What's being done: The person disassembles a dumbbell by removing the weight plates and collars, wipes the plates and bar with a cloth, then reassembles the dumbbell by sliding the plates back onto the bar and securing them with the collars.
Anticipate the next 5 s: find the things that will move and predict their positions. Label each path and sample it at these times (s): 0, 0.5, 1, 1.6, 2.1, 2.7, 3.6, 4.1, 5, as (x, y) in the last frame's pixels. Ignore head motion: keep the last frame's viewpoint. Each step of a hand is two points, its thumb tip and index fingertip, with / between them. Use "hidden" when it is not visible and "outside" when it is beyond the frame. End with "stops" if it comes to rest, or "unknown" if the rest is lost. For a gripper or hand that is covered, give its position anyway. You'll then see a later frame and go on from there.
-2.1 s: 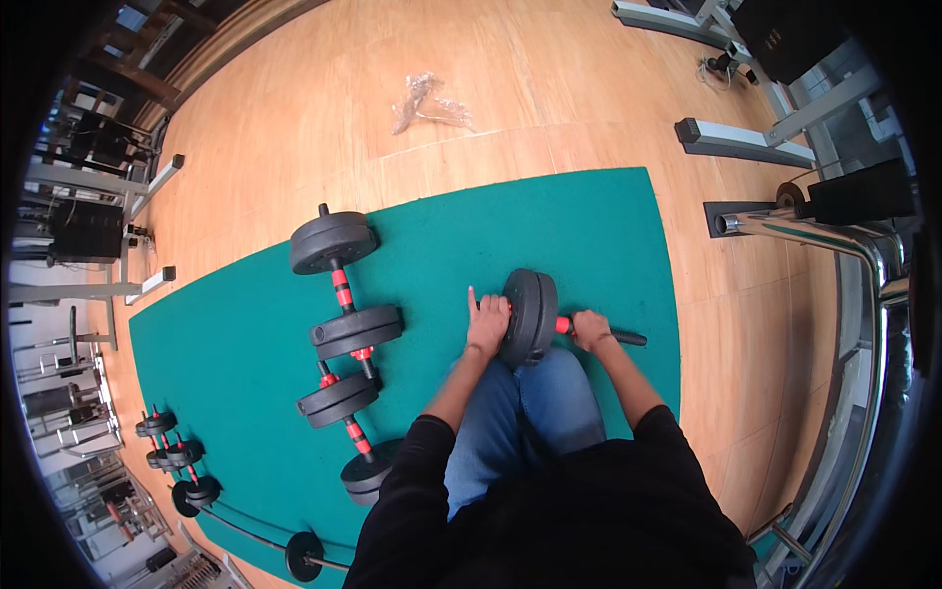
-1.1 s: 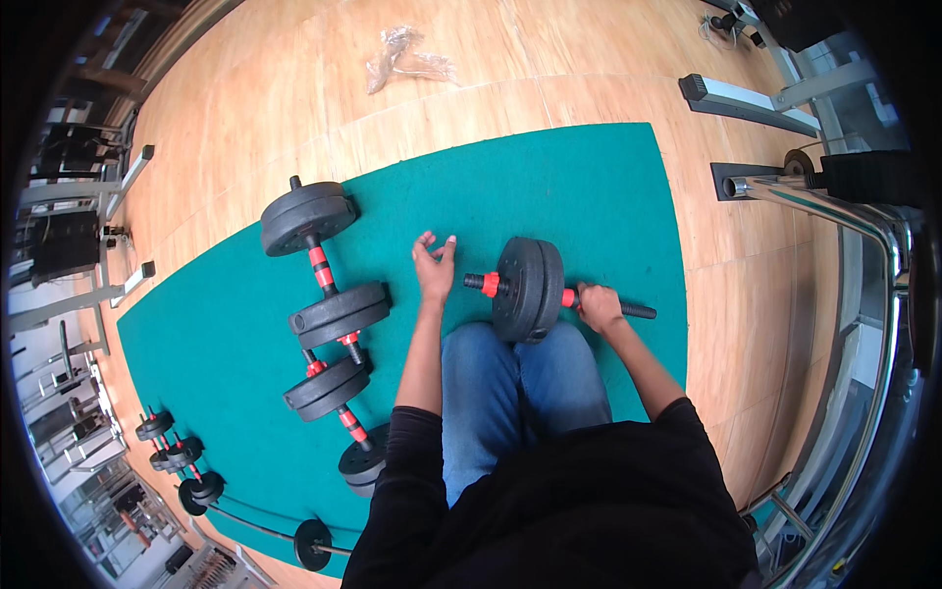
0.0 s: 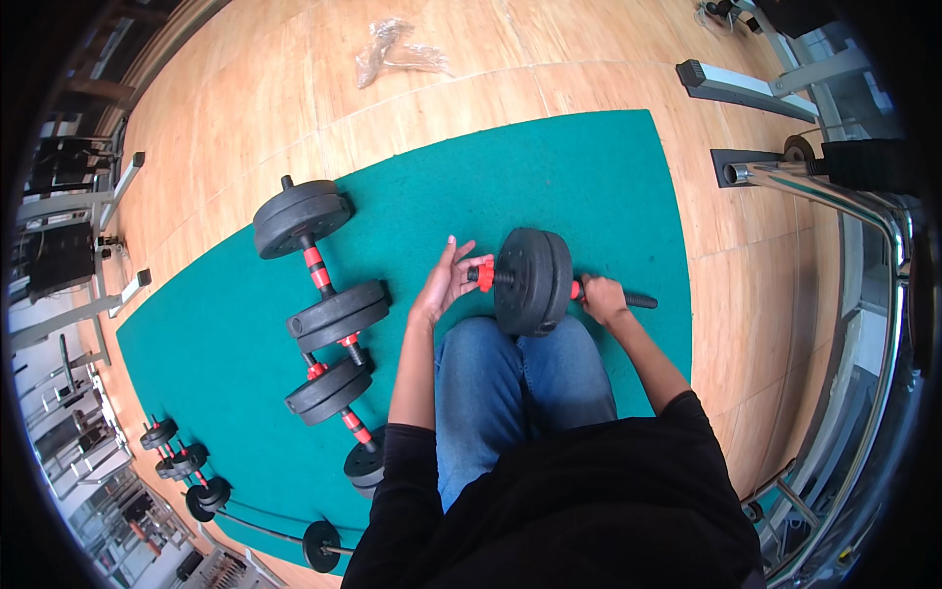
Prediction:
black dumbbell bar with red grip: (577, 290) (581, 294) (583, 295) (583, 294) (580, 295) (572, 301) (640, 317) (526, 242) (772, 174)
red star collar: (486, 275) (490, 275) (483, 274) (476, 275) (479, 290) (482, 311) hidden hidden hidden
smaller black weight plate: (524, 281) (529, 282) (529, 282) (529, 282) (527, 286) (519, 279) (490, 268) (474, 275) (655, 109)
larger black weight plate: (561, 284) (569, 286) (570, 286) (569, 287) (565, 291) (552, 285) (444, 251) (476, 252) (649, 268)
left hand: (453, 238)/(479, 248) (443, 248)/(480, 263) (424, 255)/(456, 251) (467, 250)/(466, 247) (469, 248)/(459, 262) (523, 306)/(487, 285) (474, 287)/(439, 277) (458, 294)/(455, 303) (620, 118)/(542, 167)
right hand: (585, 299)/(586, 285) (586, 299)/(587, 287) (585, 300)/(587, 287) (586, 301)/(588, 290) (585, 303)/(587, 292) (568, 313)/(572, 297) (623, 335)/(632, 326) (504, 254)/(514, 242) (729, 174)/(742, 183)

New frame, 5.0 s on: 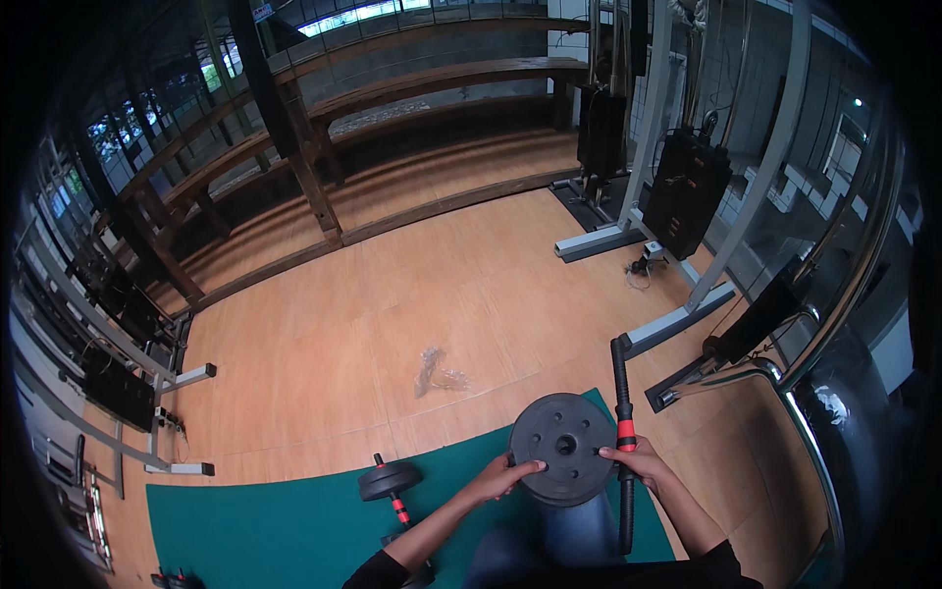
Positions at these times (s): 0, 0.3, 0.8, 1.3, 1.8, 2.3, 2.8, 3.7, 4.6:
black dumbbell bar with red grip: (626, 440) (679, 444) (801, 480) (813, 575) hidden hidden hidden hidden hidden
red star collar: hidden hidden hidden (781, 454) (846, 435) (871, 446) (883, 437) hidden hidden
smaller black weight plate: (564, 445) (622, 446) (801, 405) (857, 485) hidden hidden hidden hidden (874, 413)
larger black weight plate: (567, 498) (608, 518) (698, 523) (761, 543) (840, 500) (867, 487) (882, 470) (873, 482) hidden
left hand: (543, 465)/(527, 474) (596, 472)/(574, 491) (740, 436)/(675, 473) (814, 483)/(776, 478) (871, 455)/(845, 465) (885, 450)/(865, 458) unknown
right hand: (599, 454)/(615, 448) (644, 462)/(663, 459) (762, 482)/(760, 502) (800, 551)/(775, 577) unknown

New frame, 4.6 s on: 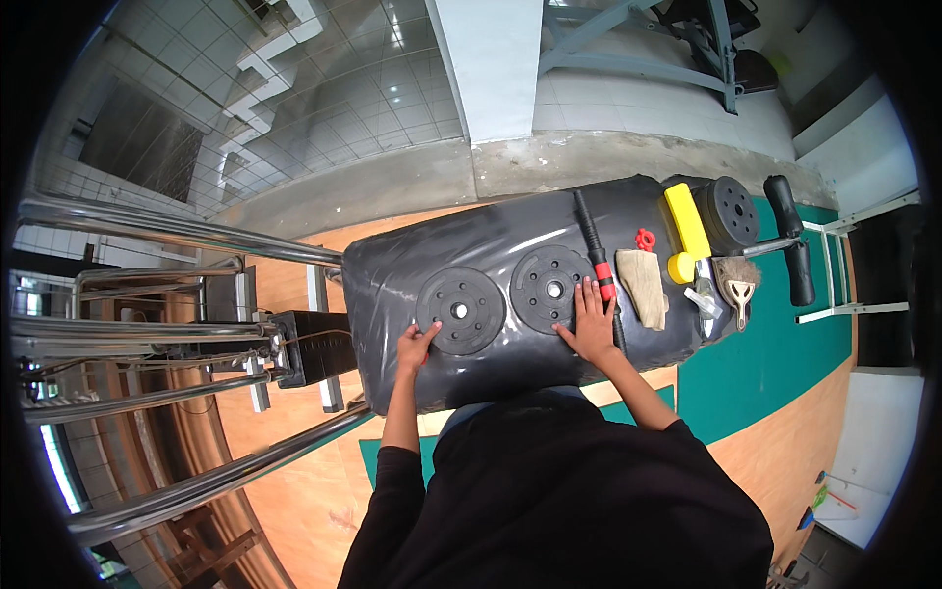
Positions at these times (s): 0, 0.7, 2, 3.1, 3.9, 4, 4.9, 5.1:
red star collar: hidden (486, 252) (613, 305) (730, 259) (739, 291) (741, 291) (692, 277) (711, 272)
beige cloth: (642, 287) (642, 287) (620, 277) (708, 295) (703, 313) (701, 317) (683, 296) (687, 298)
left hand: (440, 327)/(417, 329) (498, 257)/(490, 240) (568, 278)/(593, 282) (676, 257)/(660, 234) (670, 274)/(657, 245) (676, 275)/(663, 247) (619, 245)/(625, 254) (622, 232)/(643, 236)
right hand: (556, 327)/(581, 284) (570, 382)/(588, 364) (619, 293)/(618, 276) (691, 282)/(687, 247) (682, 300)/(677, 260) (679, 306)/(674, 266) (675, 313)/(666, 287) (675, 308)/(671, 274)

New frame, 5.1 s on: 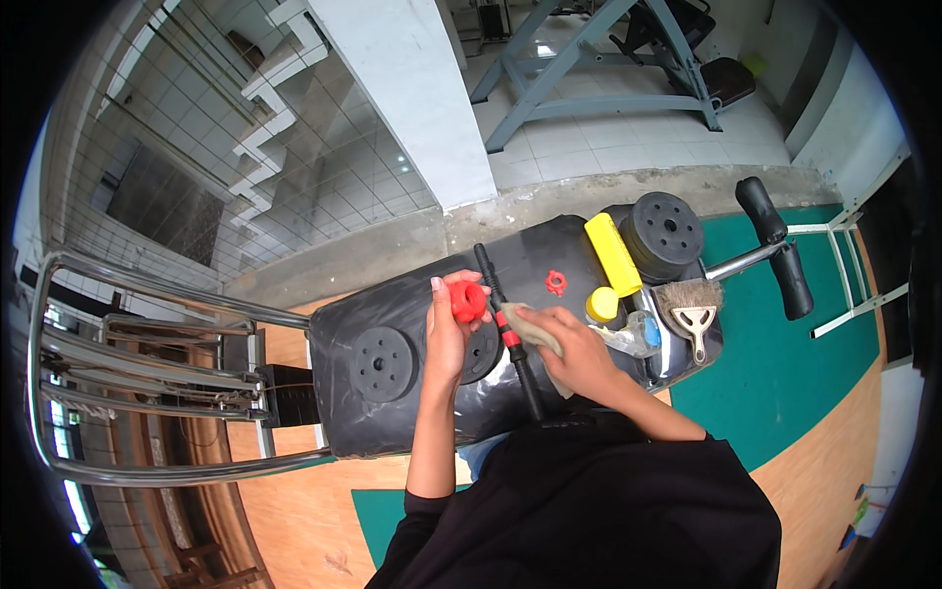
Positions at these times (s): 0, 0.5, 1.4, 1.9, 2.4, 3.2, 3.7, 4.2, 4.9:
red star collar: (467, 300) (489, 333) (557, 313) (566, 316) stops
beige cloth: (536, 334) (534, 343) (647, 328) (636, 335) (566, 364) (537, 345) stops
clear spray bottle: (634, 336) (634, 336) (634, 336) (634, 336) (634, 336) (639, 347) (635, 345) (512, 421) (478, 457)
left hand: (430, 278)/(476, 278) (468, 307)/(490, 318) (556, 300)/(554, 306) (561, 309)/(547, 301) (511, 325)/(497, 315) (493, 373)/(490, 367) (483, 377)/(482, 371) (422, 409)/(422, 404) (403, 396)/(406, 392)
right hand: (544, 347)/(518, 312) (548, 362)/(517, 329) (649, 315)/(646, 291) (633, 320)/(628, 291) (558, 347)/(558, 323) (598, 356)/(609, 334) (621, 338)/(630, 329) (518, 377)/(537, 375) (499, 408)/(515, 412)

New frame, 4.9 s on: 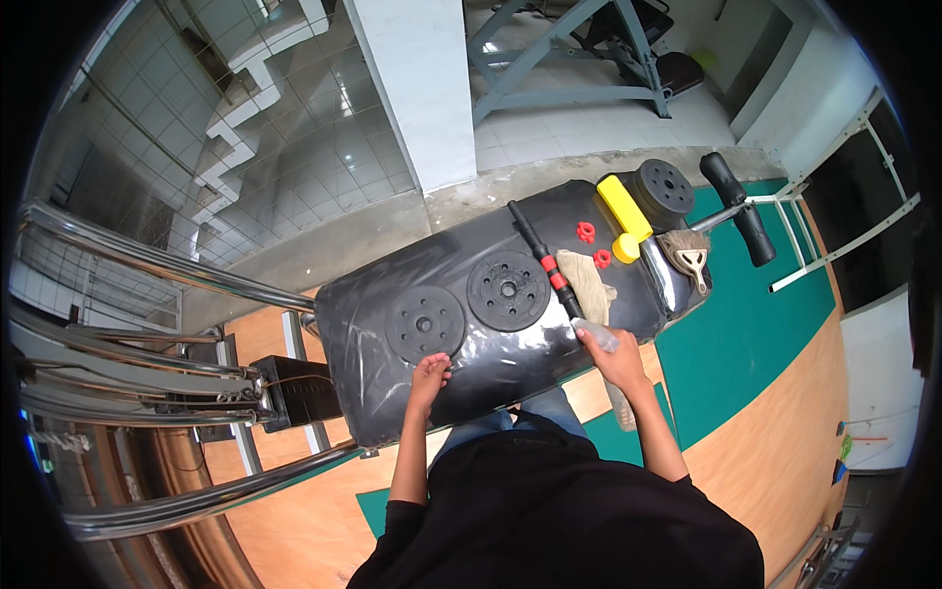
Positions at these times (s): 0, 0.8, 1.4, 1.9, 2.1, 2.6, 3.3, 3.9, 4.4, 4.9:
beige cloth: (586, 287) (586, 287) (586, 287) (586, 287) (586, 282) (590, 286) (576, 317) (512, 275) (512, 248) (511, 302)
clear spray bottle: (608, 358) (683, 319) (679, 253) (657, 262) stops
left hand: (447, 358)/(446, 355) (486, 308)/(484, 307) (533, 303)/(529, 302) (553, 309)/(543, 308) (569, 299)/(546, 293) (576, 285)/(551, 281) (548, 307)/(561, 303) (512, 345)/(475, 314) stops
right hand: (581, 333)/(587, 339) (646, 325)/(650, 312) (645, 267)/(648, 253) (634, 277)/(640, 257) (636, 283)/(648, 253) (646, 344)/(645, 332) (565, 327)/(555, 297) (513, 297)/(491, 280) (521, 270)/(500, 250) (519, 300)/(500, 295)

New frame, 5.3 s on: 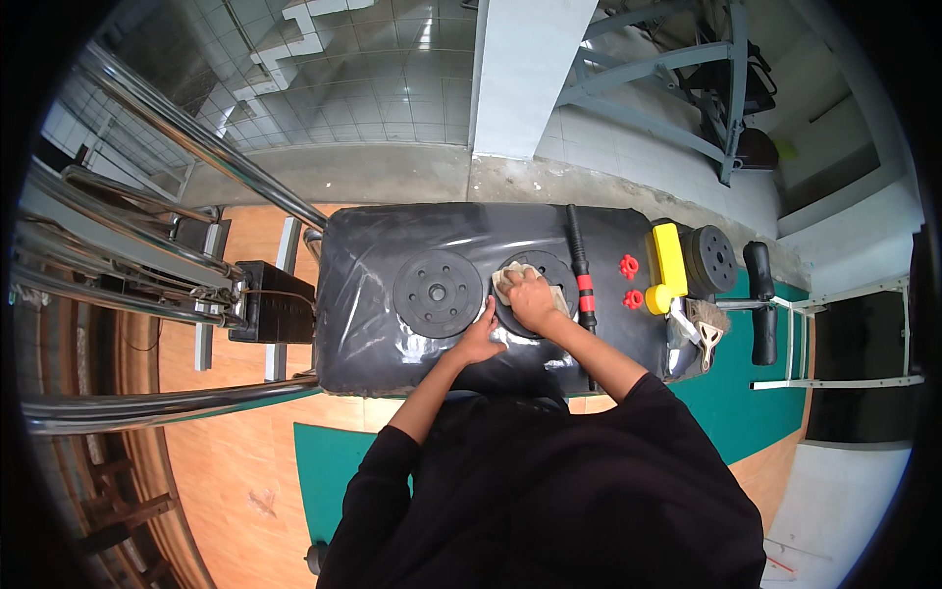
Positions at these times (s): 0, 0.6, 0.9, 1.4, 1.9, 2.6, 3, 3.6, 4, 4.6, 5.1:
larger black weight plate: (536, 294) (536, 294) (536, 294) (536, 294) (536, 294) (536, 294) (536, 294) (536, 294) (536, 294) (548, 279) (531, 306)
beige cloth: (520, 284) (557, 259) (525, 336) (525, 329) (522, 343) (547, 356) (523, 277) (567, 265) (526, 330) (568, 358) (588, 367)
left hand: (507, 351)/(488, 299) (505, 349)/(490, 297) (495, 345)/(488, 297) (485, 342)/(487, 296) (484, 342)/(488, 295) (483, 341)/(488, 295) (485, 343)/(486, 304) (507, 334)/(493, 319) (503, 303)/(512, 321) (539, 299)/(529, 277) (513, 349)/(534, 333)
right hand: (520, 295)/(507, 284) (557, 275)/(542, 253) (538, 357)/(516, 339) (528, 353)/(514, 321) (532, 360)/(518, 335) (536, 350)/(510, 332) (516, 301)/(501, 277) (564, 294)/(550, 264) (527, 357)/(511, 329) (574, 357)/(567, 326) (599, 364)/(597, 341)

